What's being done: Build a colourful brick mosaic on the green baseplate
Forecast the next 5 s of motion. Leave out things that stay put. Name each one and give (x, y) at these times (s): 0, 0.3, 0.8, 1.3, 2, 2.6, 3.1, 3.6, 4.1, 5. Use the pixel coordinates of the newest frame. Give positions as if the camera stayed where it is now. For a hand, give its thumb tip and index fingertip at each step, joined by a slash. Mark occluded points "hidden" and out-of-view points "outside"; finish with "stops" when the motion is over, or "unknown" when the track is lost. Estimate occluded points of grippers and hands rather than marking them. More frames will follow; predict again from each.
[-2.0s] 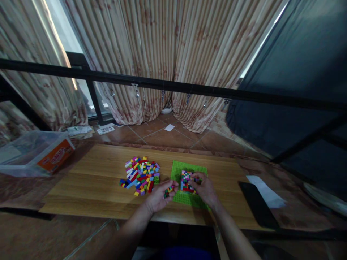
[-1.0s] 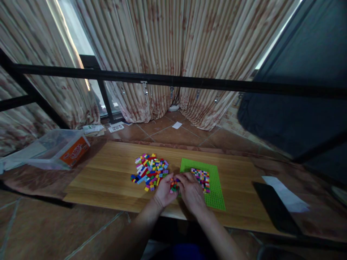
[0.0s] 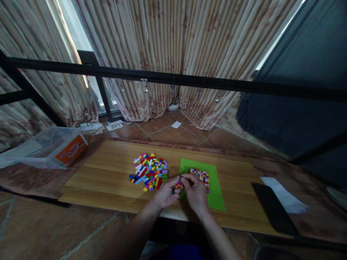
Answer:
small toy brick: (181, 177) (182, 178) (209, 180) (200, 178) (200, 178) hidden hidden hidden hidden hidden
small toy brick: hidden hidden hidden hidden hidden (187, 177) (196, 180) (201, 177) stops
right hand: (183, 178)/(181, 177) (182, 179)/(180, 177) (209, 181)/(206, 179) (203, 181)/(202, 178) (200, 179)/(200, 174) (190, 180)/(188, 176) (198, 182)/(195, 179) (203, 179)/(199, 176) (205, 177)/(201, 176) (204, 176)/(201, 175)

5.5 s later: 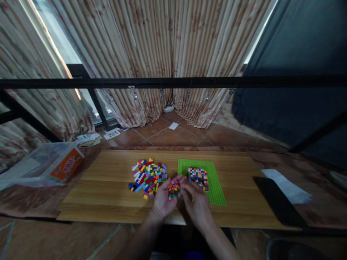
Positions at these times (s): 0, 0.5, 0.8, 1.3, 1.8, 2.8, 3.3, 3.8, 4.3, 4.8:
small toy brick: hidden (177, 186) (192, 181) (212, 181) (203, 177) (202, 177) (201, 178) hidden hidden hidden
small toy brick: hidden hidden hidden hidden hidden hidden hidden hidden (180, 187) (205, 181)
right hand: (184, 190)/(178, 187) (180, 188)/(176, 188) (193, 183)/(191, 181) (215, 183)/(212, 181) (204, 179)/(202, 176) (202, 178)/(202, 171) (201, 178)/(200, 172) (204, 181)/(202, 178) (182, 189)/(177, 189) (207, 183)/(203, 181)

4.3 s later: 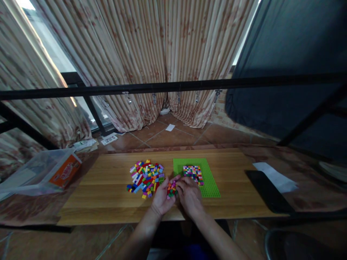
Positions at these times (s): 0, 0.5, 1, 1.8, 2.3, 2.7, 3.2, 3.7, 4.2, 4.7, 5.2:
small toy brick: (176, 185) (200, 177) (199, 174) (199, 169) hidden hidden hidden hidden hidden hidden hidden
small toy brick: hidden hidden hidden hidden hidden (173, 182) (198, 173) (202, 174) (201, 172) (201, 173) hidden
right hand: (178, 186)/(174, 187) (201, 179)/(197, 177) (200, 174)/(198, 173) (199, 170)/(199, 168) (195, 172)/(193, 168) (176, 182)/(171, 183) (199, 175)/(195, 174) (201, 175)/(201, 174) (202, 173)/(201, 172) (200, 172)/(200, 173) (187, 185)/(184, 182)

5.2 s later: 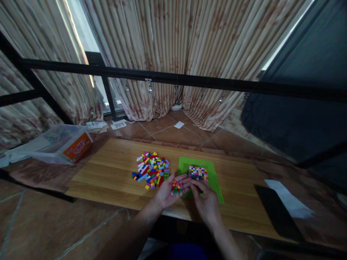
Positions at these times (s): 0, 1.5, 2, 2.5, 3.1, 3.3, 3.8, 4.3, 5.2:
small toy brick: hidden hidden hidden hidden hidden hidden (179, 189) (192, 184) (197, 177)
right hand: (194, 185)/(189, 182) (198, 178)/(195, 178) (198, 180)/(194, 178) (199, 184)/(195, 177) (198, 184)/(195, 177) (198, 184)/(196, 177) (181, 193)/(178, 187) (192, 187)/(191, 184) (198, 178)/(197, 176)

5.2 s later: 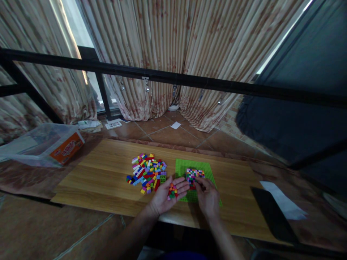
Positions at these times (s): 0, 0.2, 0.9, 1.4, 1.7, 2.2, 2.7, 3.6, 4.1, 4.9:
small toy brick: hidden hidden hidden hidden hidden (177, 193) (201, 182) (199, 180) (200, 179) hidden
right hand: (196, 182)/(194, 179) (196, 182)/(195, 178) (198, 182)/(195, 181) (200, 183)/(195, 181) (184, 194)/(180, 192) (180, 196)/(175, 194) (203, 185)/(200, 182) (200, 180)/(199, 179) (199, 181)/(199, 179) (174, 197)/(173, 195)

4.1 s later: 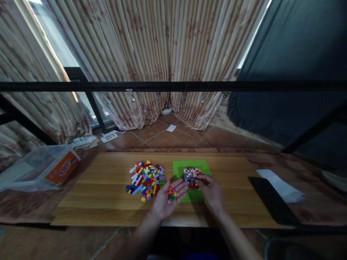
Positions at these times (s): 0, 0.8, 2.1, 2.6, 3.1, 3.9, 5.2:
small toy brick: hidden (173, 198) (197, 178) (198, 174) (196, 176) hidden hidden
small toy brick: hidden hidden hidden hidden hidden (171, 194) (199, 179)
right hand: (196, 180)/(196, 178) (174, 200)/(172, 199) (200, 180)/(195, 177) (200, 175)/(201, 173) (197, 176)/(200, 173) (173, 197)/(167, 194) (201, 180)/(198, 179)

